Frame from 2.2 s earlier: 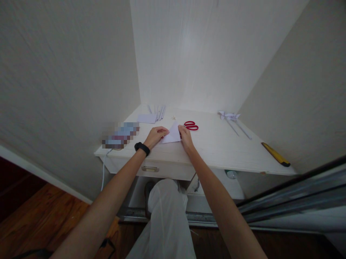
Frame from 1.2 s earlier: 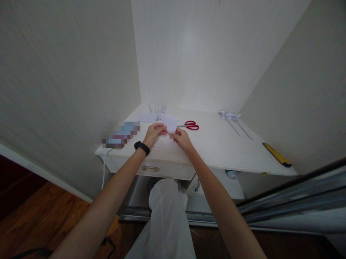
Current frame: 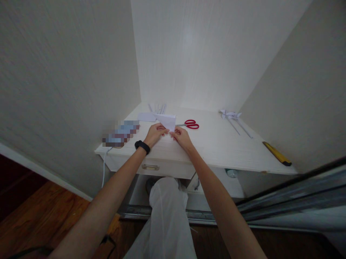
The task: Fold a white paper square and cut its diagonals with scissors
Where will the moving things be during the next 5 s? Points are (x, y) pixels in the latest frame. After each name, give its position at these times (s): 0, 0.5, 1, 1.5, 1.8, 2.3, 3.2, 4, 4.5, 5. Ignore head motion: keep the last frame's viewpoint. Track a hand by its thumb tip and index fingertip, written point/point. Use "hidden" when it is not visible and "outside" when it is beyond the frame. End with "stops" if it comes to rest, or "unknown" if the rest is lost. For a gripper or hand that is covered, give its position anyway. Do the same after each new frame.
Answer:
white paper folded into a triangle: (169, 122) (169, 122) (169, 122) (169, 122) (167, 121) (167, 120) (168, 121) (170, 122) (174, 125) (174, 126)
right hand: (170, 133)/(171, 133) (170, 133)/(172, 134) (170, 133)/(172, 134) (170, 133)/(172, 134) (172, 130)/(174, 131) (175, 127)/(176, 130) (174, 128)/(177, 130) (173, 127)/(172, 131) (173, 129)/(173, 134) (171, 130)/(171, 136)

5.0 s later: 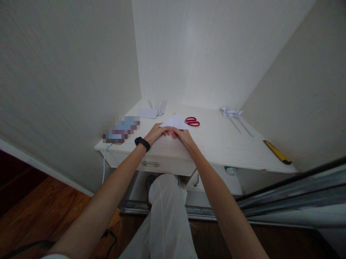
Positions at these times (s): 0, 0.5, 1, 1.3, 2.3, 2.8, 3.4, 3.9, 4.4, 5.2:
white paper folded into a triangle: (175, 123) (173, 121) (173, 119) (170, 122) (168, 121) (171, 120) (178, 123) (179, 122) (173, 121) (168, 120)
left hand: (172, 128)/(171, 131) (170, 125)/(169, 127) (171, 125)/(170, 130) (173, 128)/(172, 134) (171, 127)/(169, 132) (167, 124)/(165, 129) (167, 123)/(163, 129) (166, 123)/(163, 128) (169, 125)/(165, 132) (171, 126)/(166, 131)

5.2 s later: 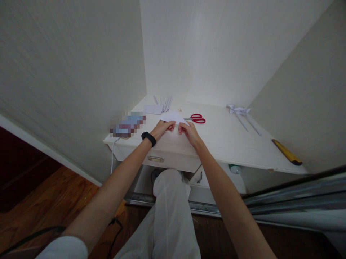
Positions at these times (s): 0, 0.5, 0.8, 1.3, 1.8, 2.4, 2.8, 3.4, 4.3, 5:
white paper folded into a triangle: (174, 117) (174, 117) (175, 118) (173, 116) (171, 117) (168, 117) (167, 115) (170, 114) (176, 117) (176, 116)
left hand: (177, 122)/(172, 127) (177, 122)/(173, 128) (177, 123)/(172, 129) (175, 121)/(172, 126) (177, 123)/(173, 129) (179, 125)/(173, 129) (174, 123)/(168, 128) (170, 119)/(166, 123) (175, 124)/(175, 128) (173, 118)/(171, 123)

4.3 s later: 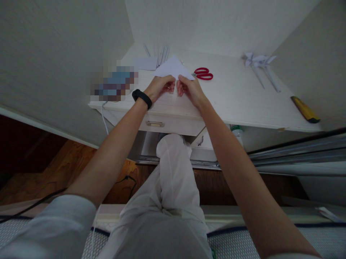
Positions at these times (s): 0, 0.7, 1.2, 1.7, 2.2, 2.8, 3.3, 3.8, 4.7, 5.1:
left hand: (174, 80)/(174, 85) (171, 71)/(169, 78) (173, 73)/(170, 80) (172, 72)/(170, 78) (172, 70)/(172, 76) (174, 75)/(171, 81) (171, 72)/(168, 77) (167, 70)/(163, 71) (167, 70)/(164, 73) (163, 66)/(158, 68)

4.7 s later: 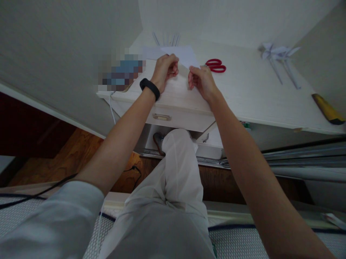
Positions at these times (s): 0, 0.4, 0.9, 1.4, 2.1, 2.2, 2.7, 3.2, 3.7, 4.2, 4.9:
white paper folded into a triangle: (184, 55) (184, 56) (184, 56) (184, 55) (186, 62) (184, 52) (185, 56) (181, 52) (185, 52) (187, 56) (181, 55)
left hand: (178, 59)/(174, 62) (173, 54)/(169, 57) (173, 53)/(172, 59) (169, 50)/(170, 59) (176, 54)/(172, 59) (177, 55)/(173, 61) (182, 64)/(181, 71) (179, 59)/(175, 65) (185, 61)/(183, 68) (188, 70)/(187, 76) (183, 64)/(179, 74)
right hand: (188, 63)/(189, 79) (189, 63)/(190, 79) (189, 62)/(190, 79) (187, 63)/(189, 79) (190, 60)/(190, 78) (190, 61)/(190, 78) (189, 59)/(189, 76) (188, 62)/(191, 76) (193, 57)/(189, 73) (187, 65)/(189, 77) (191, 72)/(190, 81)

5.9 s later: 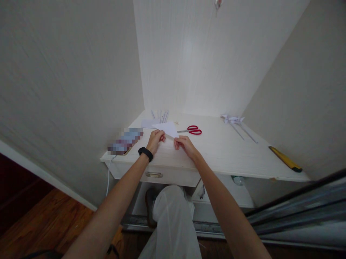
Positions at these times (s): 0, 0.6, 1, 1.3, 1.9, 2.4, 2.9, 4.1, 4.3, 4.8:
left hand: (165, 133)/(163, 137) (156, 130)/(153, 134) (155, 129)/(153, 133) (168, 130)/(164, 136) (174, 137)/(170, 143) (168, 135)/(166, 139) (162, 131)/(160, 134) (173, 138)/(169, 145) (171, 137)/(168, 143) (161, 131)/(158, 135)

